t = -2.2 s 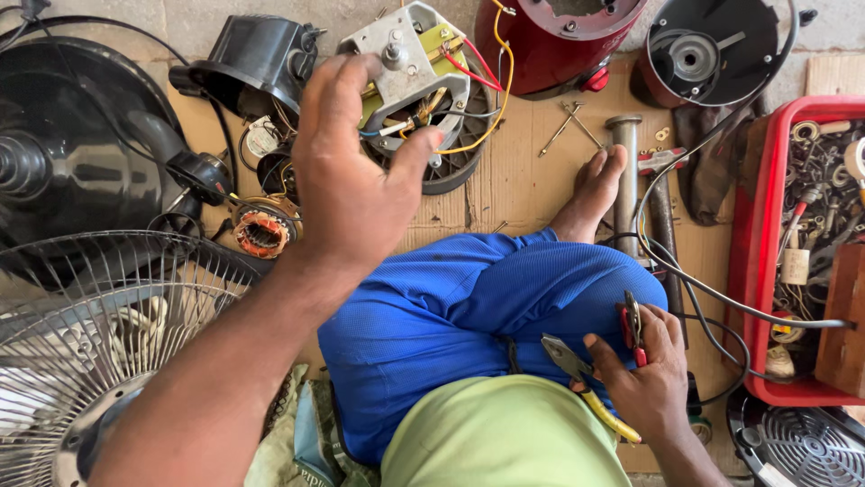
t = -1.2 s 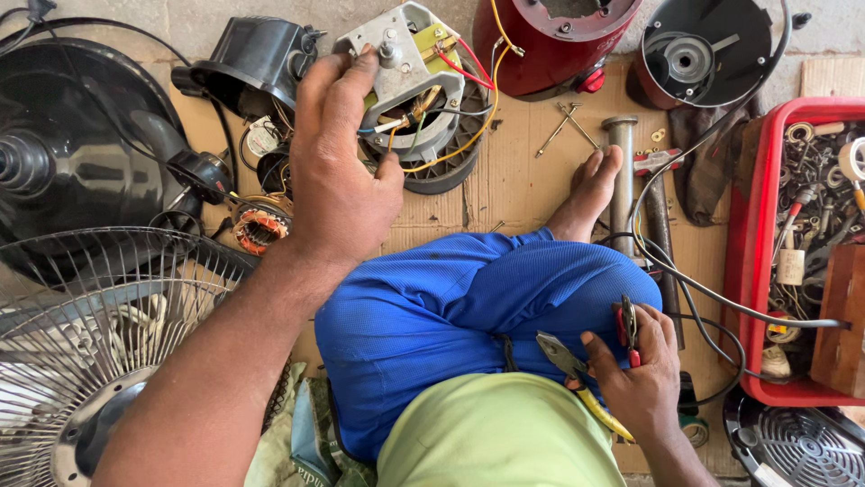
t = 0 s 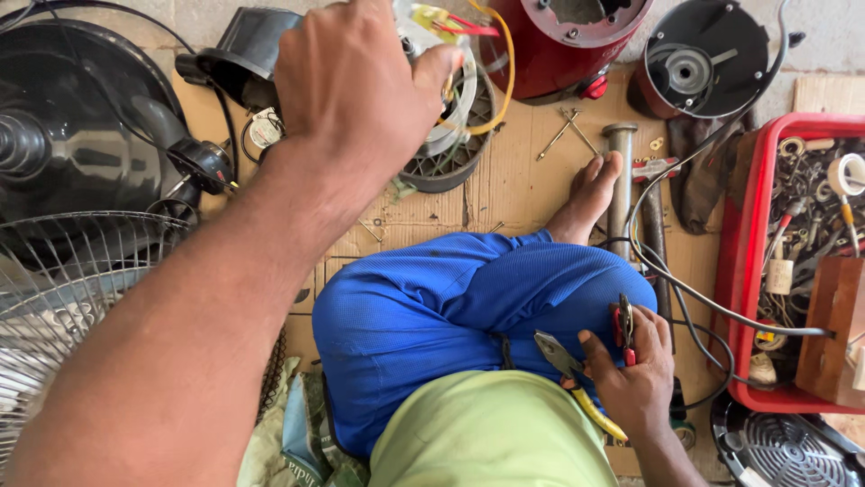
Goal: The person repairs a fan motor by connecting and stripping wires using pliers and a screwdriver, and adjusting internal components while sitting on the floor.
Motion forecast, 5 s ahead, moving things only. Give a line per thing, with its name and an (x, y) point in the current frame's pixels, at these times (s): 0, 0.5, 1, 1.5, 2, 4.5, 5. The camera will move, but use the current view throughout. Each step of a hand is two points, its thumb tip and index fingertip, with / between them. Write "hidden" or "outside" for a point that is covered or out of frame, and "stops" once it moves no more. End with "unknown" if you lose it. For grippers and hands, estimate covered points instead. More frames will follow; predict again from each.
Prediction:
metal electric motor with coloured wires: (430, 61) (426, 87) (425, 81) (435, 85) (449, 79) hidden (448, 72)
red-handled wire stripper: (623, 327) (632, 328) (652, 325) (515, 267) (410, 201) (427, 185) (418, 179)
left hand: (449, 53)/(391, 23) (441, 77)/(398, 42) (453, 89)/(401, 58) (428, 66)/(404, 79) (434, 70)/(412, 85) unknown
right hand: (585, 338)/(620, 307) (593, 338)/(622, 310) (617, 334)/(633, 309) (526, 310)/(479, 256) (440, 224)/(411, 216) (449, 183)/(398, 190) (458, 182)/(396, 190)

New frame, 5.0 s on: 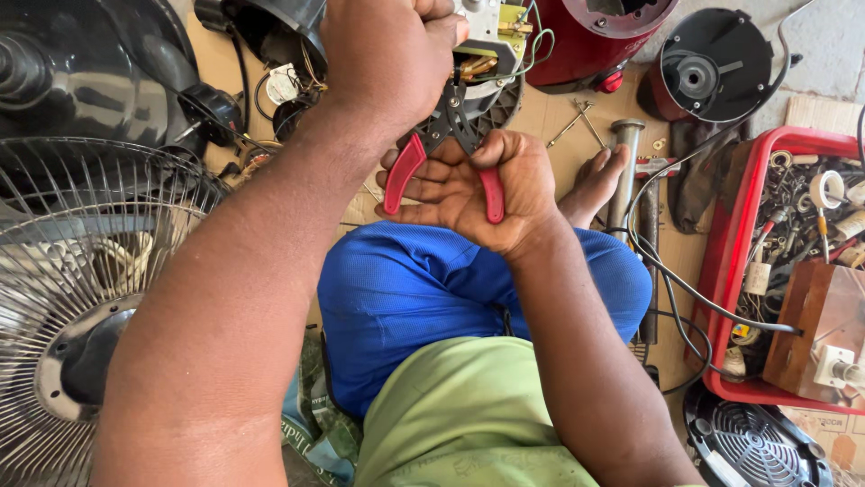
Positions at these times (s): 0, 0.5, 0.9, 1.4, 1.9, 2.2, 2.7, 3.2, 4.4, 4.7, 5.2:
metal electric motor with coloured wires: (487, 41) (484, 40) (475, 35) (471, 34) (420, 37) (398, 37) (380, 32) (408, 29) (474, 40) (481, 36) (485, 48)
red-handled wire stripper: (447, 142) (452, 143) (442, 142) (439, 146) (554, 217) (592, 232) (600, 229) (596, 233) (505, 170) (498, 155) (494, 167)
left hand: (468, 24)/(450, 35) (464, 19)/(444, 18) (457, 22)/(448, 28) (454, 27)/(445, 27) (398, 83)/(399, 58) (388, 71)/(390, 52) (343, 86)/(345, 73) (386, 78)/(379, 58) (481, 70)/(450, 3) (493, 73)/outside (486, 94)/outside
right hand: (486, 149)/(425, 151) (472, 147)/(420, 146) (469, 151)/(417, 150) (428, 173)/(408, 143) (552, 230)/(530, 197) (595, 226)/(574, 229) (607, 227)/(580, 233) (601, 235)/(583, 217) (540, 172)/(479, 174) (535, 137)/(457, 167) (519, 145)/(459, 179)

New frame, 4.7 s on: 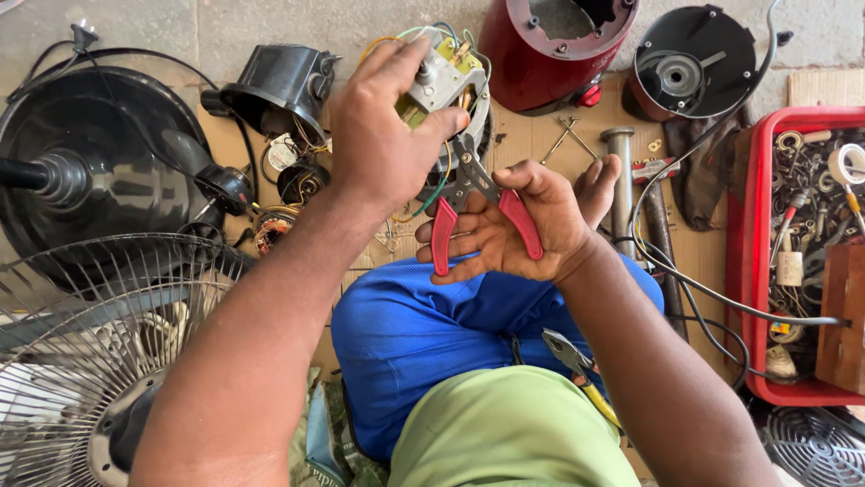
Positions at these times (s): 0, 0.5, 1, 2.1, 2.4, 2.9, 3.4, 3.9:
metal electric motor with coloured wires: (439, 88) (445, 98) (443, 109) (443, 92) (444, 92) (448, 96) stops
red-handled wire stripper: (476, 192) (475, 203) (479, 208) (473, 204) (464, 201) (471, 192) (474, 195) (507, 151)
left hand: (458, 118)/(419, 36) (455, 137)/(437, 51) (447, 157)/(441, 71) (448, 122)/(425, 47) (451, 126)/(429, 51) stops
right hand: (508, 170)/(439, 209) (494, 179)/(441, 220) (484, 196)/(446, 239) (489, 229)/(439, 215) (478, 200)/(454, 198) (491, 176)/(481, 199) (494, 176)/(490, 198) (526, 140)/(523, 161)

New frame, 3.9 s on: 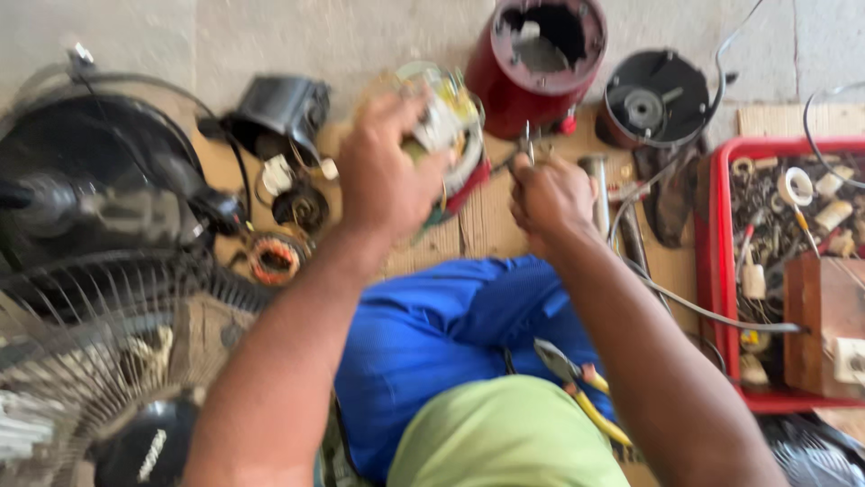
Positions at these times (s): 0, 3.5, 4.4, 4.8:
metal electric motor with coloured wires: (441, 124) hidden (428, 121) (423, 118)
red-handled wire stripper: (493, 173) (508, 212) stops
yellow tester screwdriver: hidden (663, 342) (520, 212) (465, 188)
right hand: (512, 162)/(510, 182) (639, 335)/(638, 330) (550, 246)/(543, 221) (479, 208)/(469, 187)

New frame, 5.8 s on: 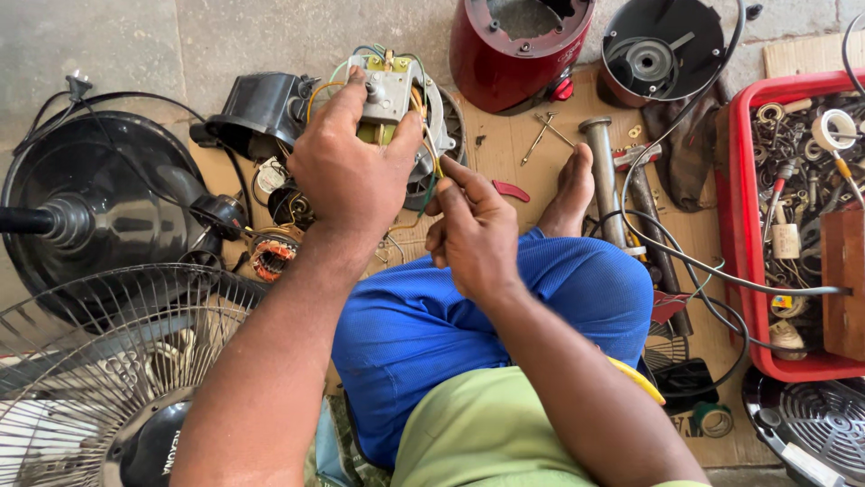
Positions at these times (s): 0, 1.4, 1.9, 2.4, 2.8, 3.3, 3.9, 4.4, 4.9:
metal electric motor with coloured wires: (389, 106) (379, 89) (384, 88) (382, 89) (382, 88) (380, 84) (377, 86) (396, 110) (403, 102)
red-handled wire stripper: (503, 191) (503, 191) (503, 191) (503, 191) (503, 191) (503, 191) (503, 191) (503, 191) (472, 200)
yellow tester screwdriver: (437, 165) (427, 145) (433, 133) (435, 150) (429, 137) (428, 129) (426, 129) (377, 204) (377, 204)
left hand: (411, 110)/(356, 69) (402, 94)/(352, 65) (409, 91)/(353, 61) (409, 95)/(352, 64) (406, 97)/(346, 56) (403, 94)/(345, 49) (400, 93)/(346, 55) (393, 131)/(371, 101) (403, 144)/(378, 59)
right hand: (443, 185)/(440, 160) (425, 135)/(424, 117) (431, 125)/(430, 125) (437, 121)/(429, 129) (426, 127)/(434, 125) (422, 126)/(433, 122) (416, 139)/(428, 126) (500, 173)/(517, 166) (471, 229)/(503, 184)

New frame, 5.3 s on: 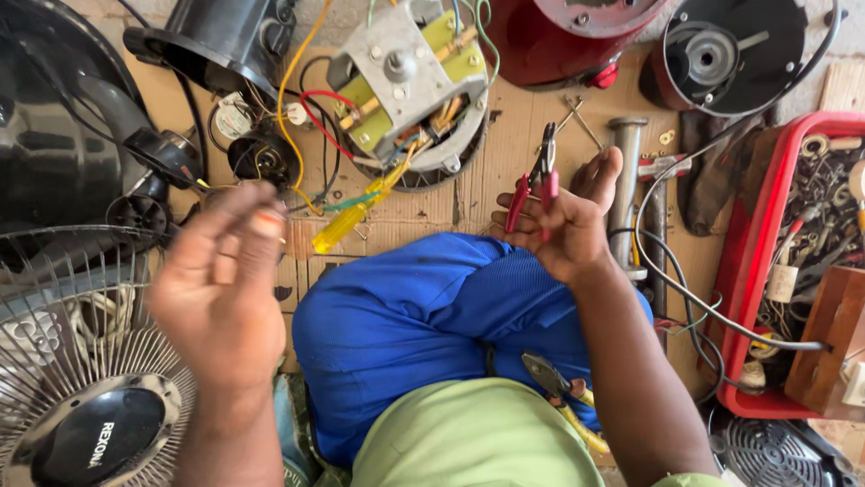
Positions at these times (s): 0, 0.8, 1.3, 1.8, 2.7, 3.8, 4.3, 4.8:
red-handled wire stripper: (538, 179) (431, 264) (429, 249) (434, 234) (450, 228) (456, 209) stops
yellow tester screwdriver: (359, 210) (338, 156) (333, 160) (334, 161) (344, 150) (418, 319) (419, 344) (424, 334)
left hand: (277, 213)/(253, 180) (321, 173)/(304, 139) (324, 173)/(305, 141) (325, 173)/(308, 140) (326, 161)/(327, 141) (391, 325)/(404, 320) (422, 358)/(419, 344) (413, 341)/(408, 337)
right hand: (541, 200)/(513, 183) (485, 242)/(391, 238) (490, 219)/(392, 235) (494, 217)/(398, 230) (489, 235)/(411, 229) (524, 173)/(553, 140) (427, 174)/(450, 111) (454, 147)/(475, 107)

